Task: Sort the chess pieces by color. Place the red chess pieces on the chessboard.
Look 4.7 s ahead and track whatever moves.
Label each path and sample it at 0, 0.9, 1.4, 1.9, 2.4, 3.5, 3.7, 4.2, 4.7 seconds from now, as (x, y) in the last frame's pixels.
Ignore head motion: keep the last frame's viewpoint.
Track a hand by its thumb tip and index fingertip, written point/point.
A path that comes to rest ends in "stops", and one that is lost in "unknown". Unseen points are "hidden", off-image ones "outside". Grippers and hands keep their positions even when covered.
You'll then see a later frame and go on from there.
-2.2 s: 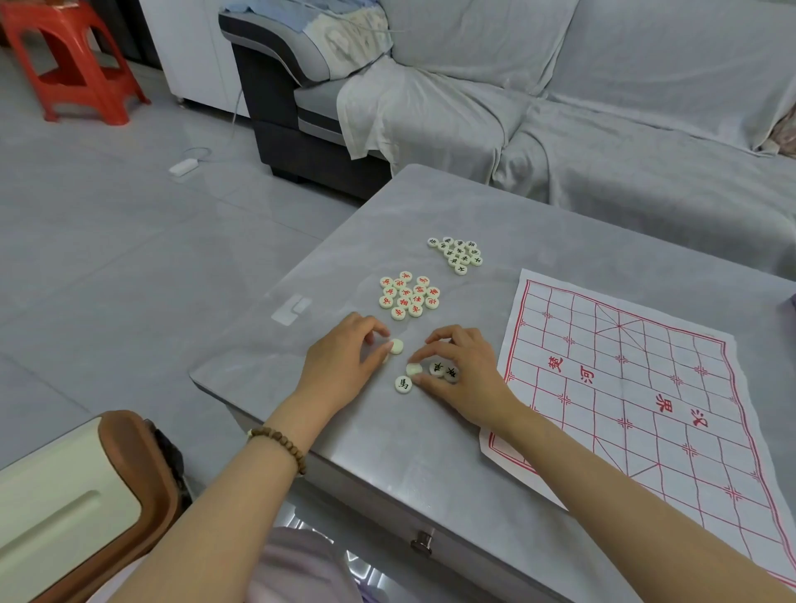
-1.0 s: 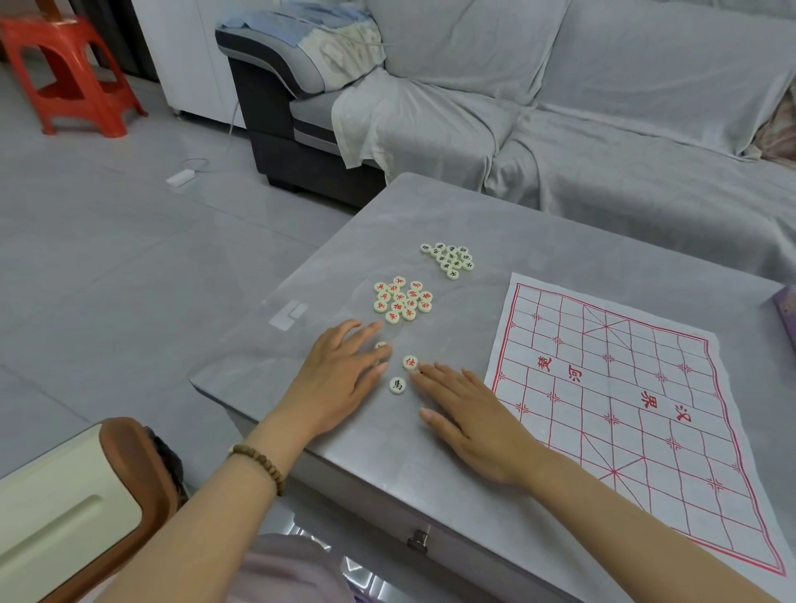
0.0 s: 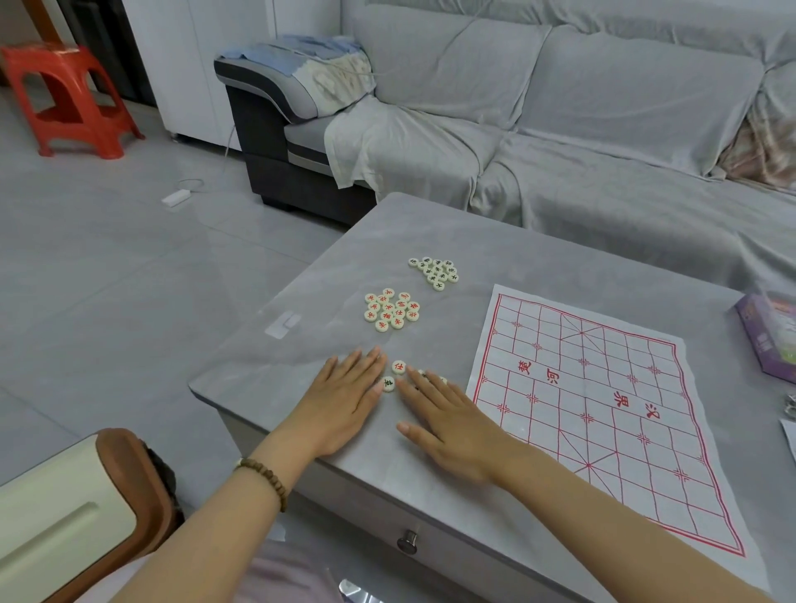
black chess piece: (388, 383) (438, 384) hidden hidden hidden hidden hidden hidden hidden
left hand: (386, 384)/(384, 348) (400, 374)/(407, 341) (401, 333)/(396, 298) (405, 319)/(386, 284) (412, 312)/(408, 289) (403, 341)/(402, 314) (421, 372)/(412, 329) (426, 351)/(422, 317) (436, 345)/(434, 332)
right hand: (404, 424)/(396, 370) (418, 410)/(418, 366) (426, 314)/(436, 288) (426, 282)/(429, 261) (471, 329)/(478, 306) (411, 341)/(401, 320) (435, 355)/(428, 327) (446, 353)/(434, 329) (442, 343)/(440, 329)

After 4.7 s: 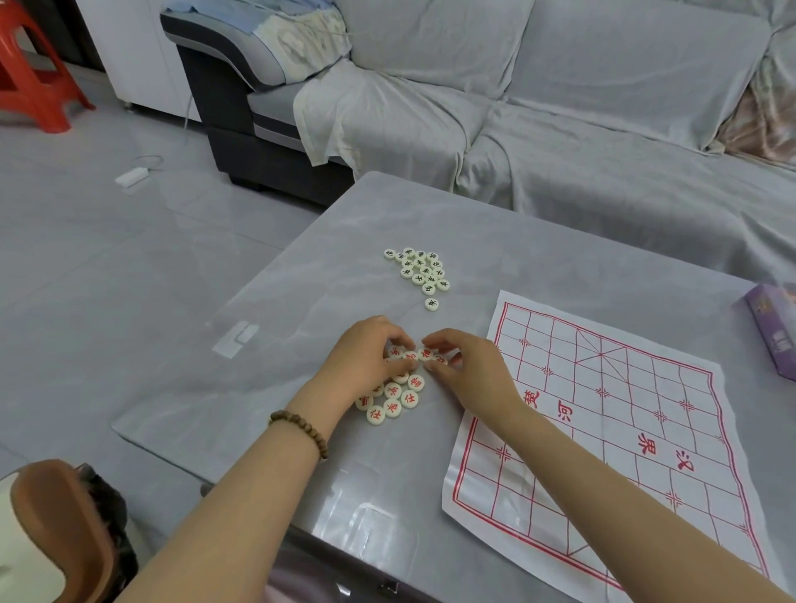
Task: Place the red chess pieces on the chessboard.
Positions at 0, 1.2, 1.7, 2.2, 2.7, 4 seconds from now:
pair of red chess pieces: (404, 357) (590, 491) (604, 501) hidden hidden hidden
pair of red chess pieces: (433, 356) (649, 514) (645, 515) (641, 516) (641, 516) hidden
pair of red chess pieces: hidden hidden hidden (357, 407) (344, 406) (508, 470)
pair of red chess pieces: hidden hidden hidden (411, 399) (414, 401) (592, 474)
left hand: (419, 359)/(416, 343) (603, 499)/(596, 466) (528, 447)/(515, 397) (399, 415)/(383, 363) (362, 413)/(352, 372) (531, 482)/(530, 446)
right hand: (425, 356)/(423, 339) (625, 514)/(632, 501) (588, 461)/(594, 424) (401, 405)/(392, 374) (404, 406)/(397, 388) (579, 477)/(582, 460)

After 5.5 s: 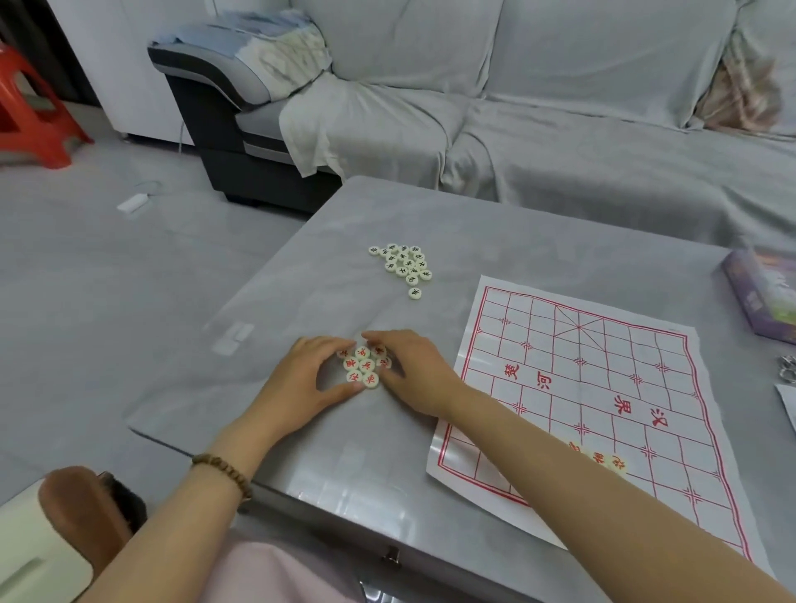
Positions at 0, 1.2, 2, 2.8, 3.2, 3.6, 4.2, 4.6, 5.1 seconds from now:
pair of red chess pieces: (379, 357) (414, 366) (497, 401) (479, 406) (471, 411) (552, 411) (632, 454) stops
pair of red chess pieces: hidden (353, 374) (363, 392) (372, 401) (356, 402) (475, 386) (548, 426) stops
left hand: (366, 387)/(356, 340) (366, 378)/(372, 364) (383, 399)/(388, 382) (400, 406)/(393, 374) (372, 409)/(372, 393) (492, 393)/(491, 367) (554, 414)/(552, 385) (405, 367)/(411, 355) (412, 375)/(409, 354)
right hand: (377, 364)/(365, 331) (405, 368)/(402, 355) (489, 403)/(486, 385) (470, 408)/(467, 392) (461, 414)/(458, 396) (546, 413)/(541, 393) (632, 419)/(618, 411) (517, 382)/(515, 374) (544, 421)/(568, 423)

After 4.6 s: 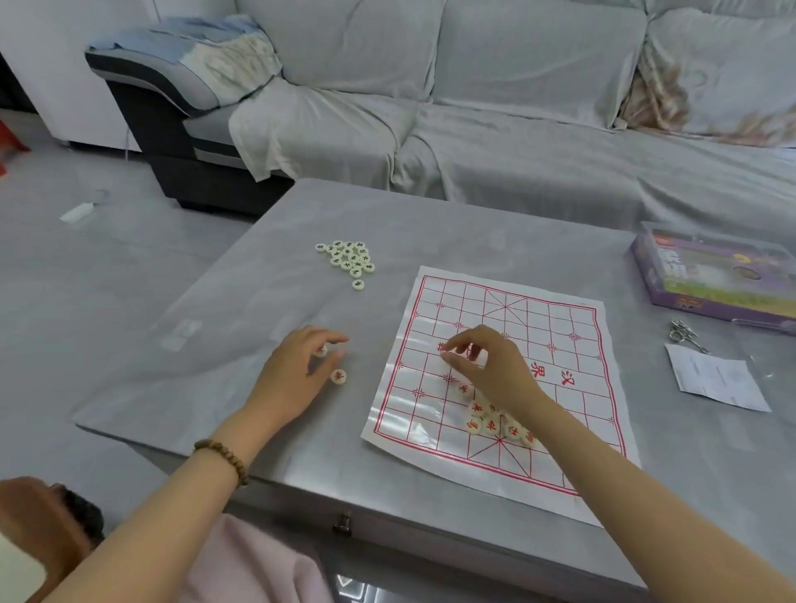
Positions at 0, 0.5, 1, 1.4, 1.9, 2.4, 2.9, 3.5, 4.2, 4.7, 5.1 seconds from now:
pair of red chess pieces: hidden hidden hidden (287, 357) (364, 366) (444, 406) (451, 413) stops
pair of red chess pieces: (328, 363) (329, 362) (331, 361) (327, 353) (437, 368) (563, 441) hidden hidden hidden hidden hidden
left hand: (342, 348)/(349, 338) (349, 355)/(349, 338) (314, 342)/(319, 330) (296, 363)/(299, 349) (377, 373)/(378, 357) (458, 412)/(456, 388) (387, 336)/(376, 311) (374, 246)/(364, 229) (361, 291)/(364, 270) (303, 297)/(295, 274) (299, 343)/(286, 313)
right hand: (442, 354)/(441, 349) (466, 388)/(487, 387) (325, 375)/(325, 345) (314, 350)/(316, 340) (425, 374)/(422, 355) (551, 447)/(553, 430) (468, 344)/(470, 332) (394, 259)/(395, 247) (410, 269)/(403, 263) (354, 335)/(359, 308) (347, 351)/(345, 314)

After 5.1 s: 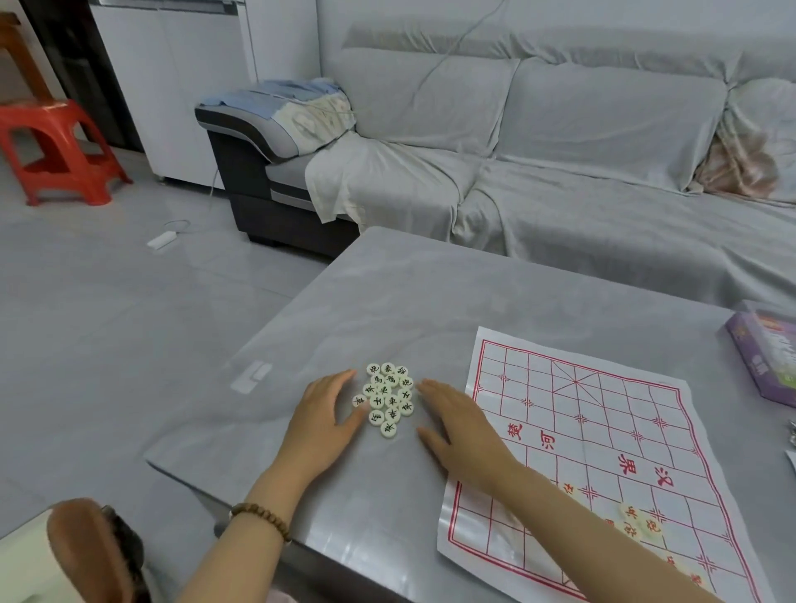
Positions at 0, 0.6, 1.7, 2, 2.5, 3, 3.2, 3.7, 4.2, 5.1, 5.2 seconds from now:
pair of black chess pieces: hidden (371, 422) (551, 387) (559, 394) stops
pair of black chess pieces: hidden (416, 421) (597, 402) stops
pair of black chess pieces: hidden hidden hidden hidden hidden (361, 406) (365, 410) (358, 401) (529, 405) (558, 399) (561, 399)
pair of black chess pieces: hidden hidden hidden hidden hidden (419, 393) (420, 393) (425, 398) (594, 418) (595, 411) (595, 411)
left hand: (368, 401)/(357, 368) (378, 433)/(376, 405) (569, 394)/(570, 374) (577, 399)/(572, 368) (396, 392)/(390, 362) (373, 416)/(376, 387) (377, 420)/(379, 404) (371, 407)/(368, 394) (542, 409)/(539, 393) (501, 409)/(498, 379) (444, 400)/(440, 372)
right hand: (418, 418)/(416, 375) (414, 429)/(401, 406) (594, 403)/(589, 392) (590, 405)/(588, 396) (446, 405)/(442, 368) (423, 410)/(412, 383) (415, 401)/(411, 366) (421, 402)/(414, 384) (588, 420)/(579, 407) (516, 420)/(508, 406) (475, 417)/(467, 398)

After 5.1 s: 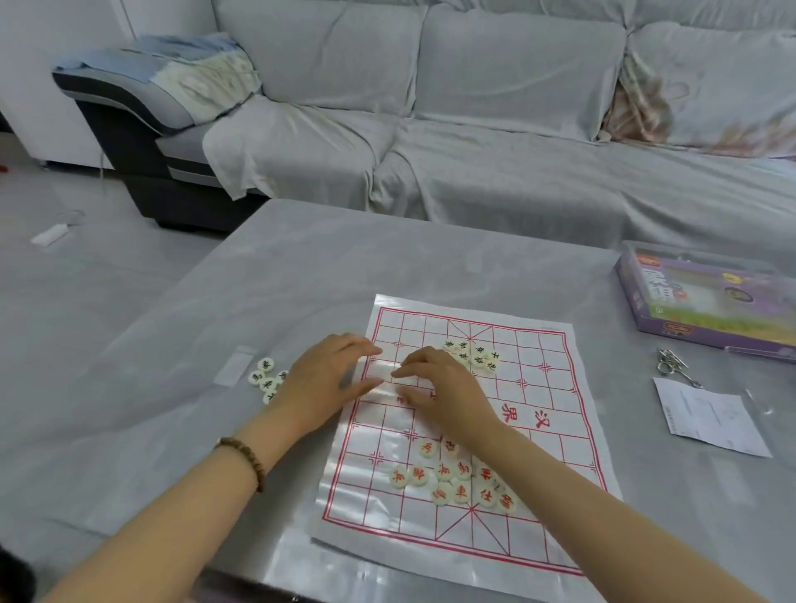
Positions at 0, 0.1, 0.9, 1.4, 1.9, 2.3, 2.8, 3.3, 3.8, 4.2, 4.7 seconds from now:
pair of black chess pieces: (261, 370) (260, 372) (249, 387) (248, 375) (418, 373) (444, 363) hidden hidden hidden hidden hidden
pair of black chess pieces: hidden hidden (298, 384) (295, 378) (475, 378) (476, 369) hidden hidden hidden hidden hidden
pair of black chess pieces: hidden hidden (267, 421) (267, 421) (267, 421) (267, 421) (269, 421) (271, 421) (267, 430) (266, 432) (335, 399)
left hand: (381, 377)/(381, 347) (323, 376)/(321, 348) (261, 396)/(266, 367) (261, 378)/(262, 367) (430, 380)/(431, 361) (459, 373)/(437, 336) (374, 380)/(361, 340) (252, 435)/(265, 390) (240, 424)/(251, 388) (237, 400)/(255, 385) (271, 414)/(268, 376)
right hand: (397, 386)/(391, 373) (354, 389)/(348, 371) (300, 389)/(281, 372) (289, 382)/(286, 368) (463, 383)/(460, 366) (463, 374)/(466, 354) (399, 389)/(399, 360) (268, 432)/(269, 401) (259, 439)/(260, 414) (249, 439)/(254, 418) (324, 404)/(325, 385)

